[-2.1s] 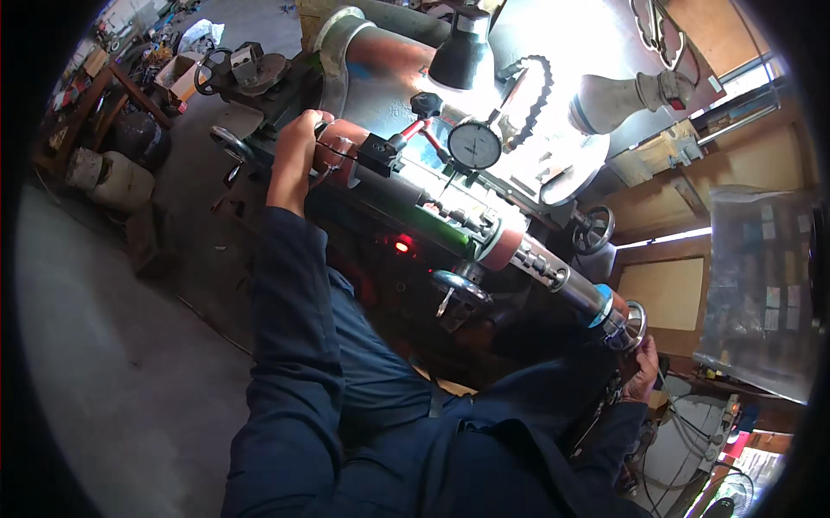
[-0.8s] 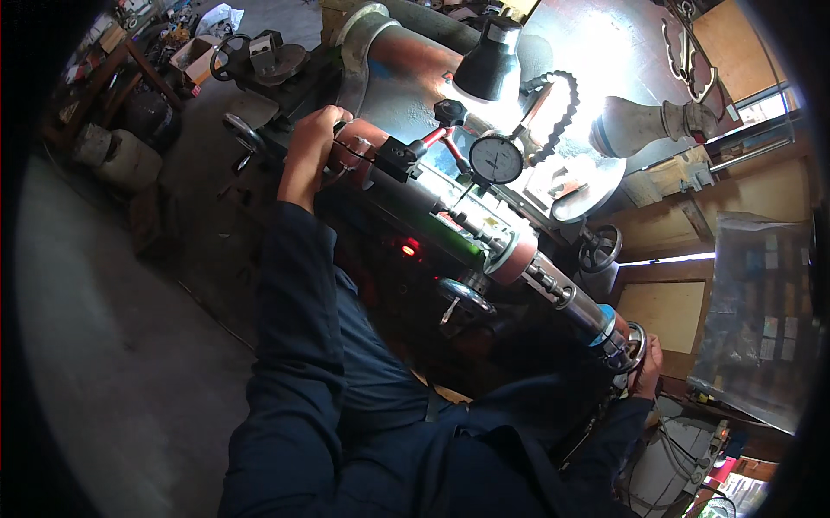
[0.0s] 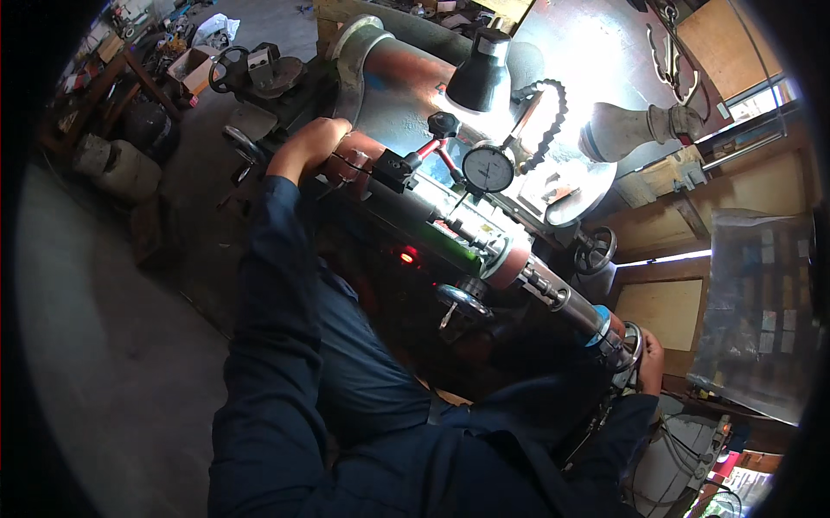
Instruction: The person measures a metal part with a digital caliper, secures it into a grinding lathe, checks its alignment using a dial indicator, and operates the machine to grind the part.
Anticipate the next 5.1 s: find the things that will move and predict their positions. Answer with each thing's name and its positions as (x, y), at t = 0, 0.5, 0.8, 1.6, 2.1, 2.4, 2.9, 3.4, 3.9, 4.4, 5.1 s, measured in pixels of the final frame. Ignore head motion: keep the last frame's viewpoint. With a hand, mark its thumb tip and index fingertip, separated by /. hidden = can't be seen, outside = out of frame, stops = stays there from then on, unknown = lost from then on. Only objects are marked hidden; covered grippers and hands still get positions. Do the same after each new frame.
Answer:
steel camshaft: (472, 238) (465, 231) (465, 230) (464, 228) (465, 228) (478, 234) (449, 233) stops
round metal tailstock knob: (336, 142) (324, 149) (325, 146) (329, 139) (314, 147) (318, 143) (313, 143) (313, 144) (313, 144) (315, 144) (324, 149)
left hand: (343, 126)/(347, 146) (335, 135)/(334, 137) (354, 163)/(356, 138) (426, 206)/(418, 187) (334, 118)/(340, 139) (314, 128)/(331, 116) (322, 122)/(327, 125) (289, 123)/(295, 122) (289, 124)/(294, 125) (299, 117)/(309, 117) (328, 140)/(321, 129)
right hand: (641, 335)/(637, 329) (492, 248)/(509, 215) (474, 248)/(484, 231) (469, 246)/(480, 231) (474, 256)/(489, 230) (602, 303)/(628, 280) (638, 344)/(639, 332) (614, 346)/(612, 341) (635, 357)/(628, 353) (619, 336)/(611, 336) (636, 338)/(628, 305)

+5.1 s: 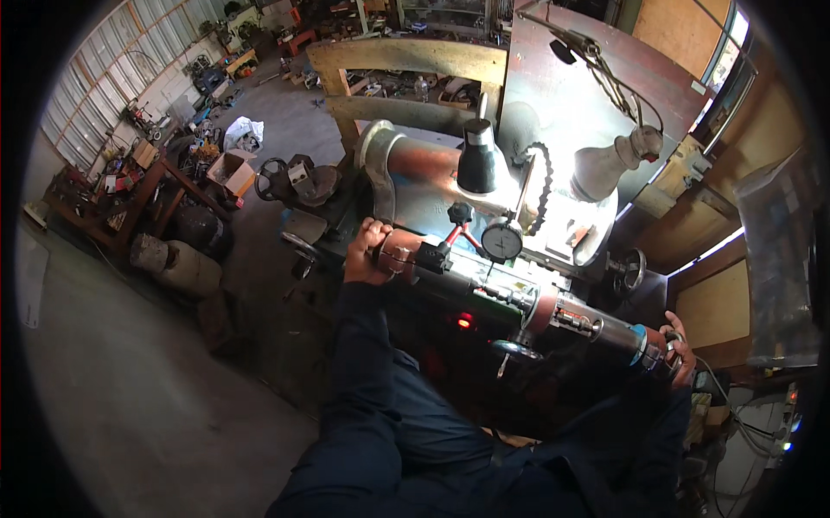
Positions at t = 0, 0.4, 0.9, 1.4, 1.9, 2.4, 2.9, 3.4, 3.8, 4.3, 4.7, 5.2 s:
chrome spindle handwheel: (670, 352) (674, 355) (674, 355) (674, 355) (675, 355) (676, 359) (672, 355) (674, 352) (674, 352) (669, 355) (649, 345) (656, 345)
left hand: (378, 236)/(370, 227) (370, 226)/(372, 224) (351, 224)/(357, 223) (357, 219)/(364, 217) (357, 219)/(365, 216) (354, 221)/(364, 215) (359, 226)/(371, 211) (356, 232)/(371, 203) (361, 243)/(360, 219) (352, 234)/(353, 228) (387, 221)/(396, 226) (450, 300)/(459, 302)
right hand: (682, 344)/(671, 315) (689, 345)/(680, 335) (688, 359)/(682, 362) (669, 346)/(666, 351) (679, 377)/(674, 380) (690, 335)/(682, 341) (674, 342)/(667, 349) (687, 360)/(679, 367) (692, 324)/(689, 315) (679, 322)/(672, 316) (659, 358)/(655, 352) (648, 352)/(645, 350)

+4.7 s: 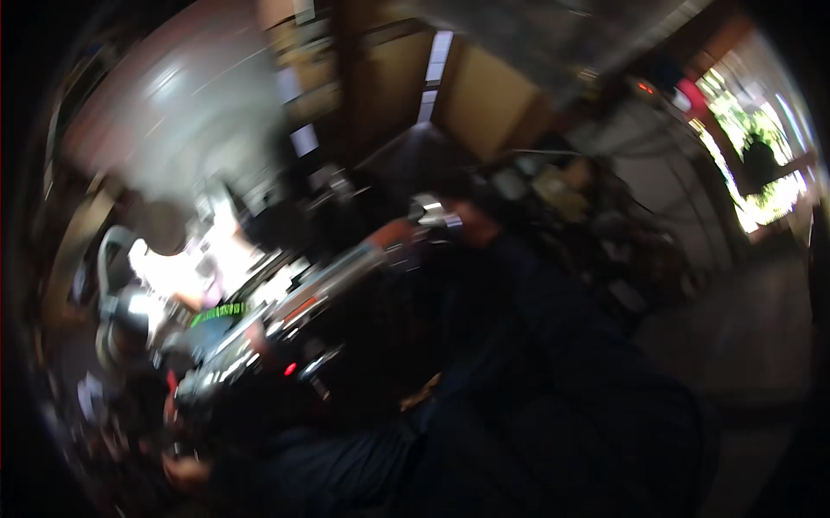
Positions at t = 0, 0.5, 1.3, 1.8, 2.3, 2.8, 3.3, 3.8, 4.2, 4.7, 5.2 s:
chrome spindle handwheel: (436, 214) (430, 218) (447, 214) (447, 214) (461, 196) (466, 192) (464, 198) (481, 181) (441, 226) (312, 377) (312, 377)
steel camshaft: (233, 366) (233, 366) (233, 366) (233, 366) (266, 335) (280, 317) (284, 321) (305, 296) (263, 338) hidden hidden
dark blue handheld rotary tool: hidden hidden hidden hidden hidden hidden hidden hidden (273, 307) (229, 372) (229, 381)
left hand: (167, 389)/(175, 381) (241, 395)/(251, 383) (266, 391)/(273, 384) (249, 372)/(252, 360) (250, 360)/(254, 368) (252, 359)/(255, 366) (249, 364)/(246, 360) (257, 354)/(249, 345) (263, 341)/(255, 332) (267, 330)/(259, 328) (270, 334)/(257, 327)
right hand: (463, 206)/(455, 205) (436, 225)/(435, 224) (614, 254)/(618, 248) (497, 209)/(488, 202) (465, 161)/(462, 164) (470, 203)/(471, 208) (482, 172)/(481, 185) (473, 158)/(470, 158) (290, 320)/(258, 267) (236, 376)/(210, 361) (242, 381)/(213, 374)

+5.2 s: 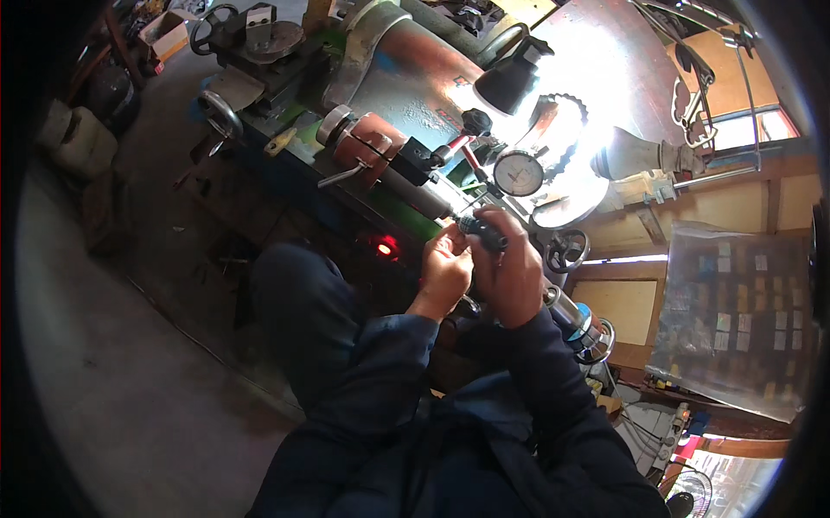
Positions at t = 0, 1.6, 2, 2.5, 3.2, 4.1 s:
steel camshaft: hidden (449, 229) (450, 231) (446, 231) (450, 233) (486, 238)
dark blue handheld rotary tool: (482, 232) hidden hidden hidden hidden (639, 283)
left hand: (478, 243)/(482, 227) (463, 226)/(454, 223) (445, 224)/(446, 224) (444, 224)/(443, 223) (444, 226)/(440, 223) (502, 239)/(494, 229)
right hand: (478, 244)/(498, 214) (581, 360)/(581, 350) (607, 339)/(605, 338) (585, 329)/(580, 328) (617, 331)/(603, 335) (643, 307)/(669, 286)

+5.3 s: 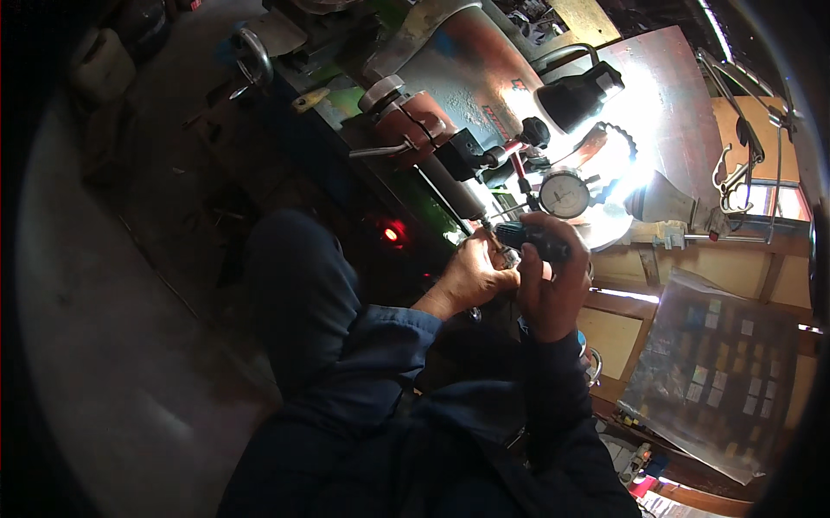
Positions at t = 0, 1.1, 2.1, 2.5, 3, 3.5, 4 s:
chrome spindle handwheel: (610, 372) (610, 372) (583, 368) (577, 366) (583, 369) (578, 366) (584, 369)
steel camshaft: (516, 249) (516, 249) (457, 227) (449, 224) (458, 230) stops
dark blue handheld rotary tool: (529, 240) (616, 391) hidden hidden hidden hidden hidden
left hand: (525, 271)/(515, 239) (518, 270)/(514, 237) (512, 255)/(496, 254) (473, 231)/(465, 225) (465, 222)/(464, 219) stops
right hand: (525, 246)/(555, 218) (648, 374)/(645, 357) (577, 373)/(580, 361) (558, 379)/(556, 375) (592, 370)/(587, 365) (562, 371)/(555, 371) (596, 367)/(585, 364)

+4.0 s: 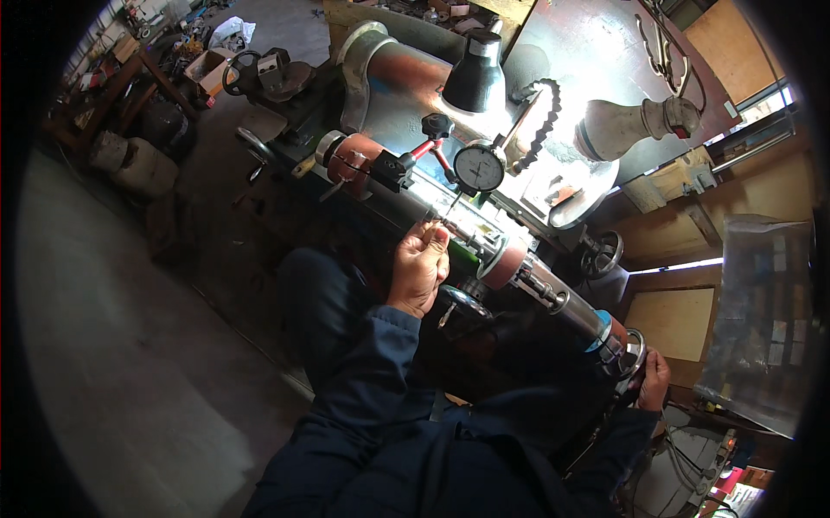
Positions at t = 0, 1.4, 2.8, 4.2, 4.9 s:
dark blue handheld rotary tool: hidden hidden (628, 271) (656, 357) hidden
left hand: (444, 229)/(444, 228) (444, 226)/(445, 228) (485, 235)/(487, 232) (459, 225)/(471, 219) (455, 218)/(454, 231)
right hand: (652, 351)/(640, 351) (624, 352)/(618, 354) (639, 296)/(674, 264) (690, 336)/(681, 318) (627, 349)/(630, 339)

